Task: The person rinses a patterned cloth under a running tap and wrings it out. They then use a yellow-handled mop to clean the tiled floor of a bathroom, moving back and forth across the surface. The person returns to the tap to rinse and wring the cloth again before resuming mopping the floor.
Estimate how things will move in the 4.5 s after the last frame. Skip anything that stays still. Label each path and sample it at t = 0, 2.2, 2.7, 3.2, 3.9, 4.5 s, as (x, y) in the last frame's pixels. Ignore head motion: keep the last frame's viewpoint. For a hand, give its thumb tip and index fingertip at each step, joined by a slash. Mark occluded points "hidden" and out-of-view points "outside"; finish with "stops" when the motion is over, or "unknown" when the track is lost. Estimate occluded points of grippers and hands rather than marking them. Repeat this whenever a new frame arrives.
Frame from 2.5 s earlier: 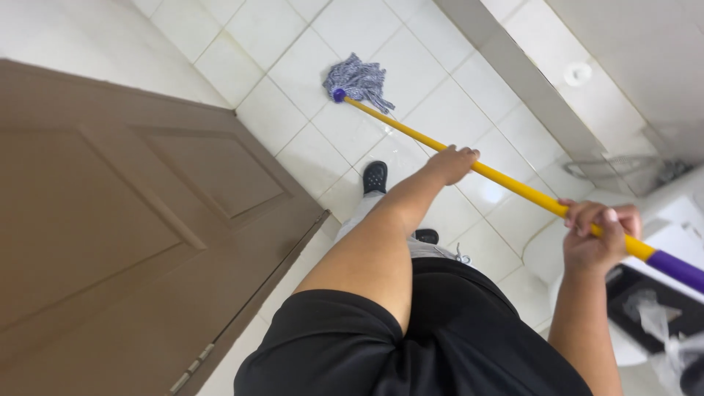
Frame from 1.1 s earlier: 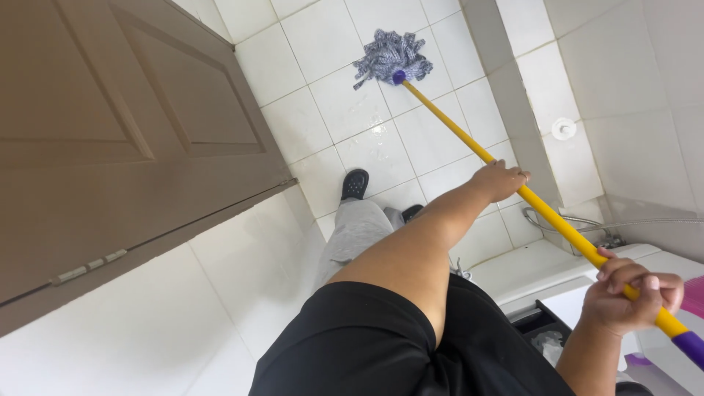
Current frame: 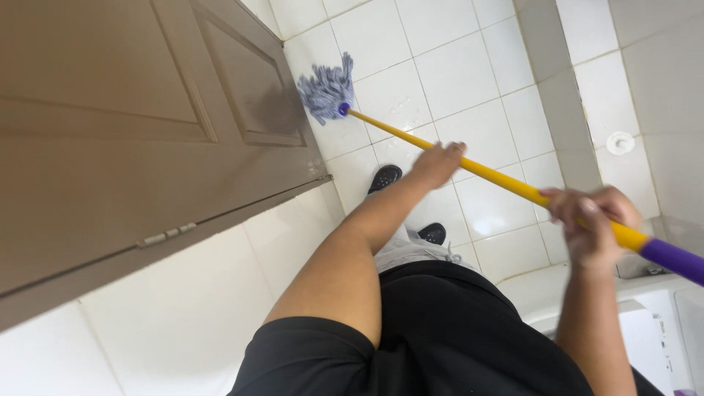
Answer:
yellow-handled mop with patterned cloth head: (468, 164) (494, 334) (478, 301) (423, 222) (358, 168) (341, 170)
left hand: (456, 165)/(462, 146) outside (496, 345)/(502, 345) (408, 220)/(414, 216) (378, 191)/(382, 186) (364, 191)/(368, 185)

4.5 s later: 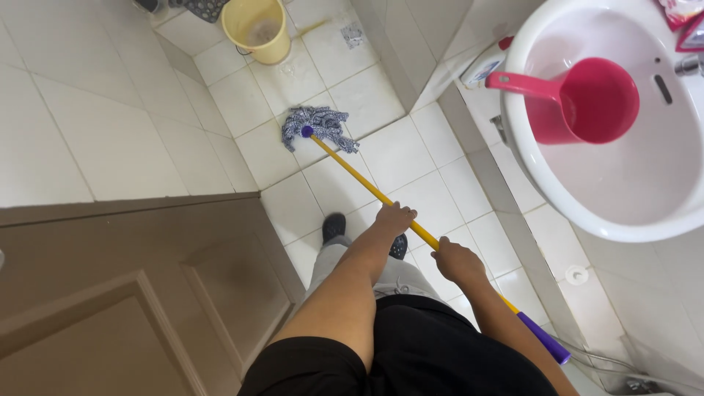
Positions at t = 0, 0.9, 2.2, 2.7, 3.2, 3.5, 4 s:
yellow-handled mop with patterned cloth head: (383, 199) (324, 159) (347, 100) (334, 98) (319, 74) (320, 71) (327, 61)
left hand: (406, 222)/(412, 213) (360, 204)/(359, 179) (345, 113)/(351, 90) (334, 110)/(325, 93) (308, 29)/(308, 13) (314, 19)/(289, 18) (332, 35)/(321, 34)
right hand: (433, 253)/(445, 252) (401, 246)/(412, 243) (371, 162)/(381, 176) (326, 118)/(345, 117) (328, 108)/(338, 117) (330, 111)/(339, 121) (315, 68)/(328, 81)

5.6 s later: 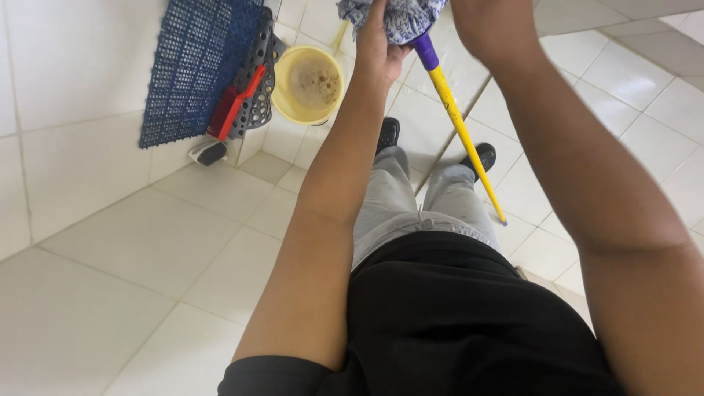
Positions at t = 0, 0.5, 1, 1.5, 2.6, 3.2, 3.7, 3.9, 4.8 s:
yellow-handled mop with patterned cloth head: (444, 93) (443, 92) (443, 91) (446, 114) (439, 133) (434, 128) (433, 120) (440, 119) (402, 125)

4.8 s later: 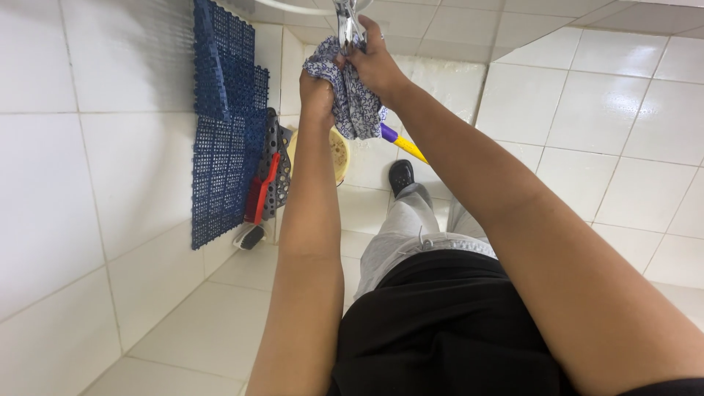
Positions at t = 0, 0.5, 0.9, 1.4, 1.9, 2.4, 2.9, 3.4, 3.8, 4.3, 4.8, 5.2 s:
yellow-handled mop with patterned cloth head: (396, 139) (397, 128) (403, 131) (404, 122) (407, 112) (416, 96) (412, 89) (410, 96) (415, 96) (422, 89) (425, 90) (400, 105)
left hand: (341, 54)/(338, 50) (302, 60)/(317, 49) (329, 57)/(330, 51) (305, 63)/(320, 48) (298, 59)/(322, 42) (308, 58)/(326, 40) (376, 47)/(342, 46) (355, 33)/(334, 41) (360, 32)/(343, 42) (361, 38)/(345, 40) (367, 45)/(350, 39) (337, 37)/(357, 50)
right hand: (345, 50)/(353, 20) (361, 36)/(360, 41) (353, 34)/(356, 44) (345, 51)/(355, 32) (382, 13)/(374, 2) (387, 49)/outside (387, 30)/outside (373, 35)/(375, 9) (379, 37)/(397, 13) (390, 17)/(394, 11) (394, 19)/(395, 17) (356, 60)/(359, 48)

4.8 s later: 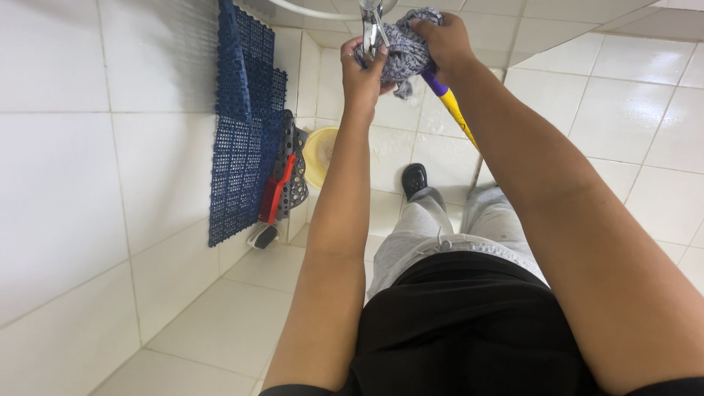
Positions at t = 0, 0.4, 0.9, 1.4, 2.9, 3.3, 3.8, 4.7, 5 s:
yellow-handled mop with patterned cloth head: (441, 92) (415, 107) (402, 113) (399, 115) (440, 71) (432, 77) (414, 104) (420, 125) (426, 117)
left hand: (385, 47)/(368, 42) (355, 39)/(374, 52) (347, 59)/(357, 59) (338, 65)/(349, 64) (376, 14)/(365, 9) (347, 35)/(332, 41) (336, 41)/(367, 42) (361, 56)/(375, 58) (372, 33)/(359, 34)
right hand: (412, 21)/(413, 20) (373, 62)/(376, 51) (371, 59)/(350, 40) (373, 32)/(384, 14) outside/(400, 11) (394, 1)/(389, 17) (367, 54)/(368, 32) (378, 46)/(380, 40) (401, 26)/(395, 27)

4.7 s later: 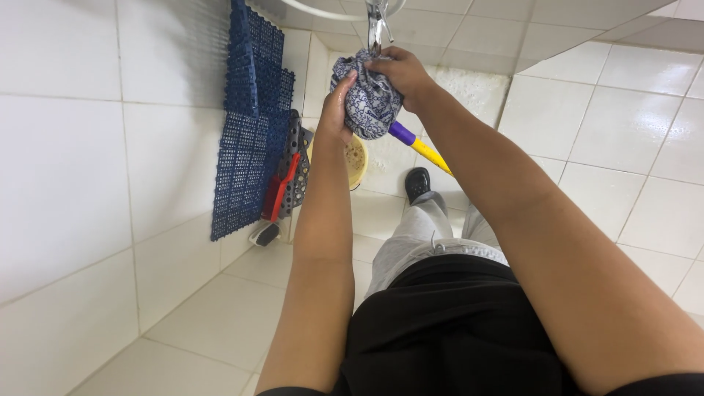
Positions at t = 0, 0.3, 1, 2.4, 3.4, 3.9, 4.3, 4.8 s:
yellow-handled mop with patterned cloth head: (411, 140) (417, 132) (419, 138) (433, 116) (429, 116) (413, 140) (409, 142) (402, 151)
chrome tap handle: (376, 13) (376, 13) (376, 13) (376, 13) (376, 13) (376, 13) (357, 44) (350, 26)
left hand: (350, 73)/(366, 75) (361, 52)/(349, 52) (354, 56)/(368, 53) (405, 50)/(365, 34) (365, 68)/(376, 81) (365, 79)/(364, 68) (358, 87)/(355, 80) (350, 94)/(353, 86)
right hand: (367, 64)/(370, 58) (388, 44)/(383, 45) (386, 44)/(377, 41) (430, 37)/(434, 26) (431, 22)/(429, 25) (387, 54)/(402, 47) (365, 43)/(383, 57) (379, 52)/(408, 55)

